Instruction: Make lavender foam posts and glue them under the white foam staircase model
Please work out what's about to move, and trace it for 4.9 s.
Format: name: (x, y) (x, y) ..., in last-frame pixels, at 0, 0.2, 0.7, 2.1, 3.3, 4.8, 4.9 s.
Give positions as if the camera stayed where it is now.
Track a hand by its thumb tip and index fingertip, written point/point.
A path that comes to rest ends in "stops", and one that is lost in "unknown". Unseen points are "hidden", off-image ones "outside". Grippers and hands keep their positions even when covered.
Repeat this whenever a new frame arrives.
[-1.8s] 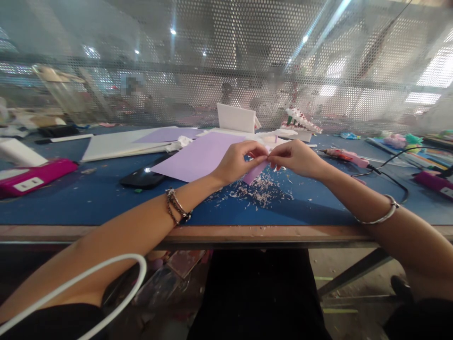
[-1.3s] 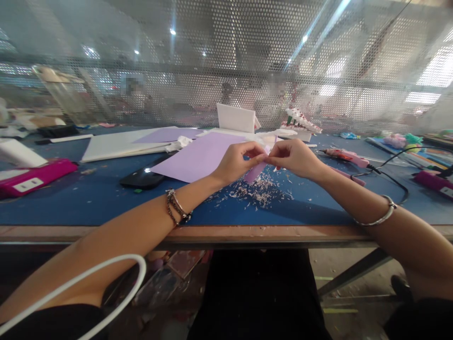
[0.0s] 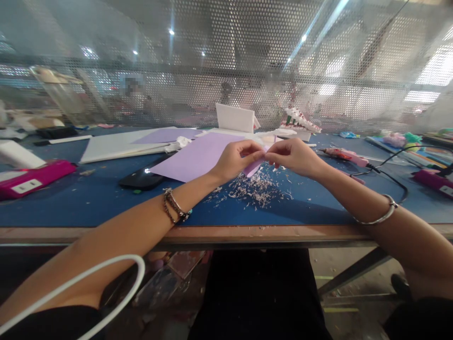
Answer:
left hand: (266, 155)/(264, 156) (267, 155)/(264, 155) (265, 150)/(265, 152) (271, 163)/(261, 166) (269, 157)/(264, 164) (269, 158)/(261, 164) (270, 157)/(258, 165)
right hand: (263, 158)/(270, 164) (264, 159)/(269, 164) (261, 159)/(271, 155) (266, 166)/(268, 161) (265, 162)/(264, 157) stops

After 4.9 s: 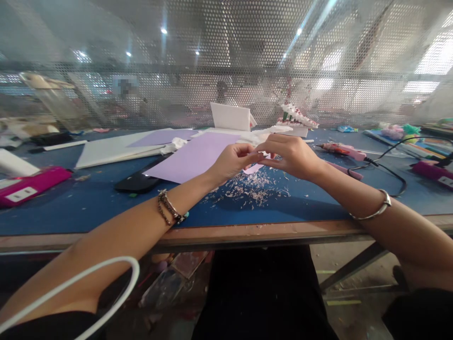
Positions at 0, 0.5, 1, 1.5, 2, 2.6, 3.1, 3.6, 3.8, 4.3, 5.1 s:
left hand: (264, 155)/(254, 163) (263, 154)/(263, 161) (264, 154)/(260, 163) (265, 156)/(255, 162) (265, 156)/(254, 163) (263, 154)/(254, 162) (264, 153)/(258, 161) (265, 156)/(255, 163) (266, 156)/(253, 162) (265, 155)/(258, 160) (262, 151)/(259, 158)

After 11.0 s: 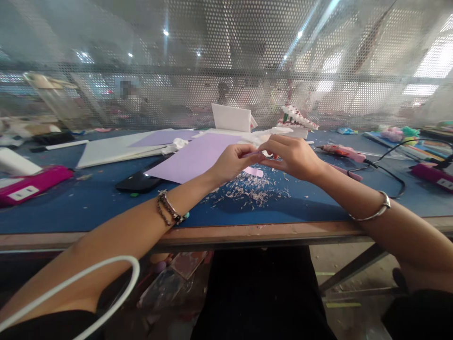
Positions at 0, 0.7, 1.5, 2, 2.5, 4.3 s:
lavender foam strip: (251, 170) (251, 170) (252, 170) (246, 168) (258, 156) (262, 166)
white foam staircase model: hidden hidden (276, 140) (272, 140) (281, 161) (275, 172)
left hand: (266, 156)/(260, 163) (266, 157)/(263, 163) (266, 159)/(262, 159) (259, 153)/(257, 155) (265, 157)/(261, 157) (266, 167)/(261, 169)
right hand: (261, 161)/(261, 154) (261, 162)/(262, 154) (284, 129)/(285, 129) (277, 132)/(274, 129) (291, 150)/(284, 147) (281, 163)/(276, 161)

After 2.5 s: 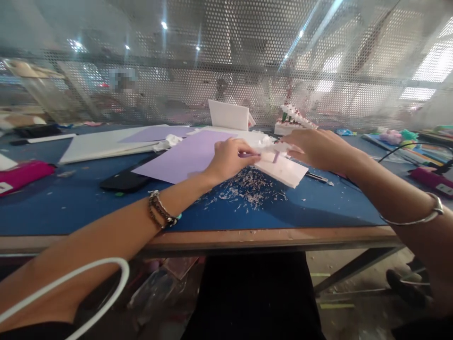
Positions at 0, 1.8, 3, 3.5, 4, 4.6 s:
lavender foam strip: (255, 156) (259, 166) (259, 167) (260, 166) (260, 161) (266, 157)
white foam staircase model: (279, 161) (272, 173) (271, 174) hidden hidden (269, 176)
left hand: (261, 156)/(258, 156) (262, 168)/(258, 169) (263, 168)/(258, 168) (261, 168)/(257, 169) (260, 163)/(258, 164) (267, 156)/(269, 162)
right hand: (289, 150)/(282, 147) (279, 164)/(274, 161) (277, 165)/(271, 161) unknown

